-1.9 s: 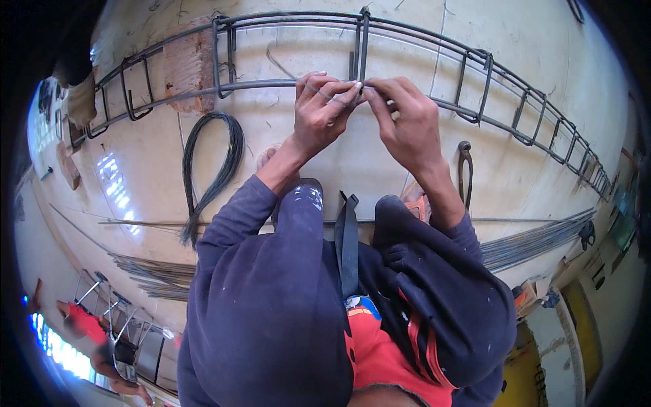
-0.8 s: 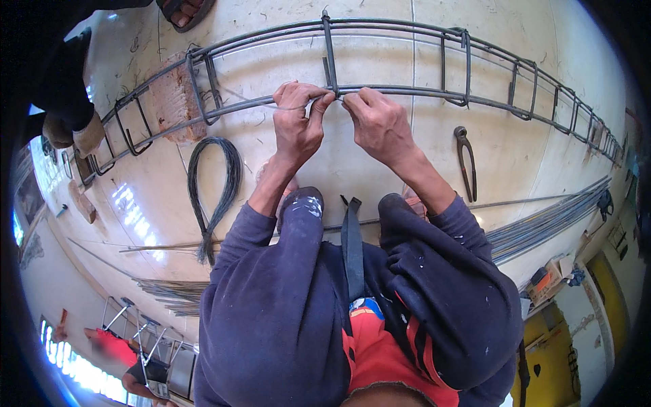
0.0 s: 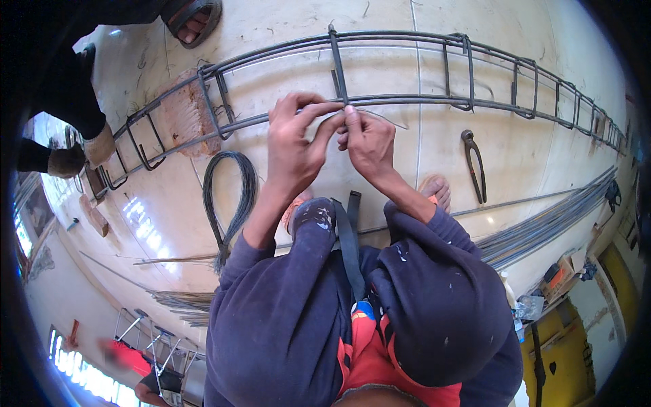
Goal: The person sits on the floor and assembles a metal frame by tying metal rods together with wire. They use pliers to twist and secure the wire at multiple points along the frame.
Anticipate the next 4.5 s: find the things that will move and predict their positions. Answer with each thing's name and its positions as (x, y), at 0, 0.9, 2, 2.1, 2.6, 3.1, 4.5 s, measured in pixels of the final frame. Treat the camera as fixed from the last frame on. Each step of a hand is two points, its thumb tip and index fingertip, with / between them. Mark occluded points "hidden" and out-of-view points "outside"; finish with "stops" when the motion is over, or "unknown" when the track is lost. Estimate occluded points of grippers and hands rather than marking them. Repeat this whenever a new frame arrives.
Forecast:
black steel tying pliers: (473, 159) (471, 152) (412, 149) (409, 147) (408, 144) (399, 142) (397, 153)
thin strand of tie wire: (368, 114) (353, 157) (350, 158) (350, 157) (352, 155) (355, 155) (386, 195)
left hand: (337, 120)/(338, 109) (352, 117)/(364, 125) (351, 119)/(365, 124) (352, 121)/(365, 122) (356, 120)/(365, 119) (356, 124)/(362, 123) (396, 123)/(396, 123)
right hand: (348, 111)/(341, 124) (471, 140)/(478, 131) (424, 185)/(423, 175) (423, 183)/(424, 174) (418, 183)/(421, 178) (406, 183)/(406, 169) (391, 195)/(406, 179)

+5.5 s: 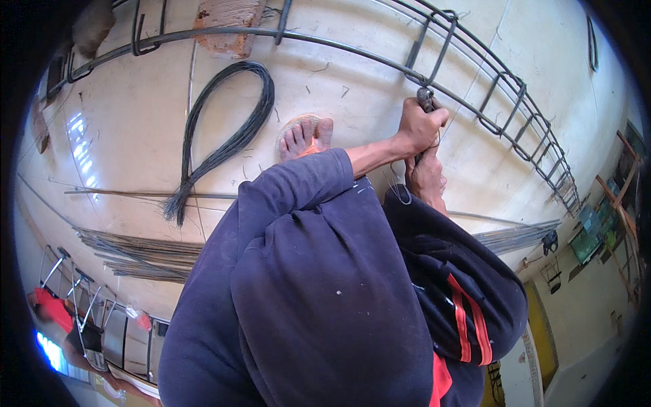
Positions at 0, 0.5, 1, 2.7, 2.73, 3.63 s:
black steel tying pliers: (425, 132) (425, 131) (428, 142) (433, 145) (430, 144) (428, 138)
thin strand of tie wire: (399, 178) (412, 173) (463, 167) hidden hidden hidden
left hand: (442, 112)/(434, 127) (443, 114)/(440, 124) (455, 107)/(439, 119) (458, 115)/(444, 121) (455, 115)/(442, 120) (449, 114)/(438, 127)
right hand: (404, 149)/(429, 129) (410, 156)/(426, 139) (442, 157)/(412, 171) (440, 172)/(416, 183) (439, 173)/(416, 181) (426, 177)/(433, 159)

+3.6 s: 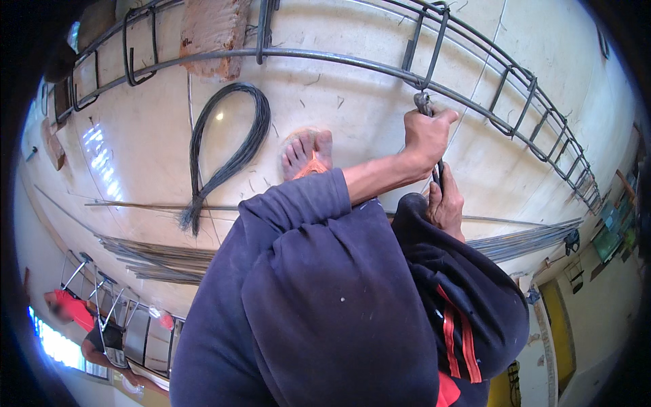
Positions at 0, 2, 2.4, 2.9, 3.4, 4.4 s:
black steel tying pliers: (433, 142) (432, 147) (436, 145) (426, 147) (431, 141) (417, 146)
thin strand of tie wire: hidden hidden hidden (457, 184) (459, 171) (447, 170)
left hand: (454, 117)/(442, 132) (453, 125)/(446, 139) (452, 111)/(438, 125) (449, 108)/(434, 123) (455, 117)/(442, 125) (440, 105)/(432, 114)
right hand: (433, 184)/(442, 164) (446, 184)/(421, 196) (435, 189)/(452, 167) (442, 179)/(414, 195) (430, 185)/(443, 166) (429, 184)/(407, 188)

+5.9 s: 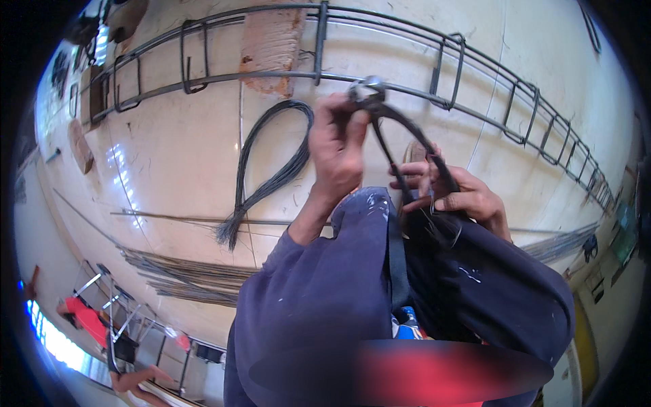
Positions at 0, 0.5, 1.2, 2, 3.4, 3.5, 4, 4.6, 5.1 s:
black steel tying pliers: (399, 137) (309, 135) (341, 126) (344, 130) (375, 165) (387, 126) (367, 112) (363, 108) (373, 91)
looped bundle of tie wire: (267, 165) (267, 165) (267, 165) (267, 165) (267, 165) (267, 165) (269, 163) (241, 158) (201, 194)
thin strand of tie wire: (431, 173) (396, 148) (355, 123) (390, 119) (239, 113) (252, 157) hidden hidden hidden
left hand: (362, 114)/(356, 96) (264, 132)/(259, 121) (309, 114)/(297, 111) (316, 114)/(308, 110) (231, 114)/(232, 101) (224, 121)/(224, 105) (283, 146)/(257, 130) (232, 157)/(219, 146) (198, 204)/(180, 199)
right hand: (441, 208)/(412, 176) (378, 158)/(367, 136) (395, 149)/(395, 161) (386, 152)/(388, 118) (402, 234)/(361, 210) (401, 210)/(367, 182) (394, 174)/(375, 136) (395, 132)/(394, 130) (399, 135)/(398, 133)

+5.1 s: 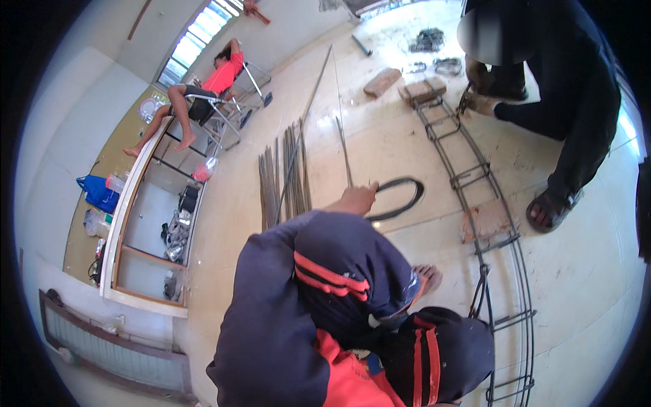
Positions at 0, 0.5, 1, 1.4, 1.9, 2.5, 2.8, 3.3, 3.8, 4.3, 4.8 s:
black steel tying pliers: (480, 290) (494, 291) (472, 297) (474, 304) (461, 321) (461, 314) stops
looped bundle of tie wire: (384, 201) (393, 192) (375, 192) (382, 163) stops
thin strand of tie wire: hidden hidden hidden hidden (379, 178) (402, 205) (415, 220) (438, 249) (446, 254) hidden hidden
left hand: (373, 200)/(373, 185) (382, 196)/(380, 183) (370, 189)/(372, 177) (368, 167)/(367, 145) (421, 166)/(427, 171) (453, 260)/(461, 263) (466, 246)/(475, 253) (458, 232)/(467, 234) (469, 229)/(476, 235) (490, 266)/(492, 251) (490, 269)/(503, 253)
right hand: (458, 321)/(457, 322) (462, 320)/(460, 322) (463, 320)/(458, 323) (455, 326)/(456, 328) (453, 342)/(464, 344) (429, 347)/(441, 351) (442, 279)/(451, 282) (437, 256)/(435, 251) (451, 268)/(448, 261) (477, 269)/(475, 257) (487, 273)/(485, 260)

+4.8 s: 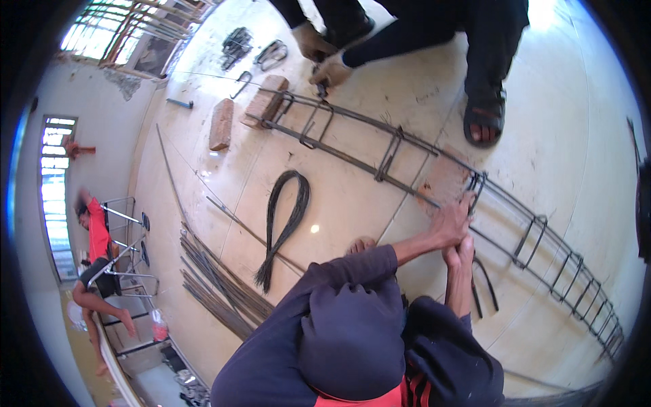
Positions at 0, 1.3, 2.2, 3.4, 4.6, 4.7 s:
thin strand of tie wire: hidden (432, 235) (449, 254) (448, 238) stops
left hand: (471, 219)/(469, 194) (430, 184)/(440, 184) (446, 221)/(450, 220) (452, 219)/(451, 209) (452, 227)/(450, 212) (452, 227)/(449, 210)
right hand: (465, 217)/(453, 208) (439, 271)/(436, 257) (447, 292)/(446, 281) (435, 267)/(437, 256) (423, 255)/(419, 248) (423, 255)/(419, 248)

